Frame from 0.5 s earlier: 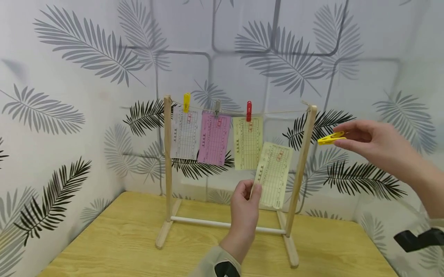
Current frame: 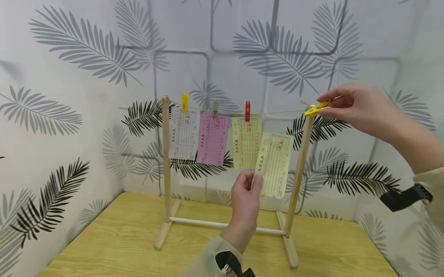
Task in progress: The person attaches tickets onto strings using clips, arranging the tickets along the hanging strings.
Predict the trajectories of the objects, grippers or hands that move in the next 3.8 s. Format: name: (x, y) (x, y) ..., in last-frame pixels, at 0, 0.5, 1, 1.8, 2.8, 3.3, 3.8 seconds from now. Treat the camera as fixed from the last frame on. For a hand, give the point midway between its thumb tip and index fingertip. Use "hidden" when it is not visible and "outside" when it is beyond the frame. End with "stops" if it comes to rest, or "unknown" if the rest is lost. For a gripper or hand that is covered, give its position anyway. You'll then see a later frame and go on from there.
pale yellow-green paper ticket: (273, 165) (277, 155) (278, 149) (279, 146) stops
yellow plastic clip: (317, 109) (302, 97) (292, 96) (287, 103) (287, 108) (287, 113) (287, 113)
left hand: (259, 173) (263, 164) (264, 159) (263, 156) stops
right hand: (312, 112) (297, 95) (283, 95) (281, 99) (283, 102) (282, 107) (281, 108)

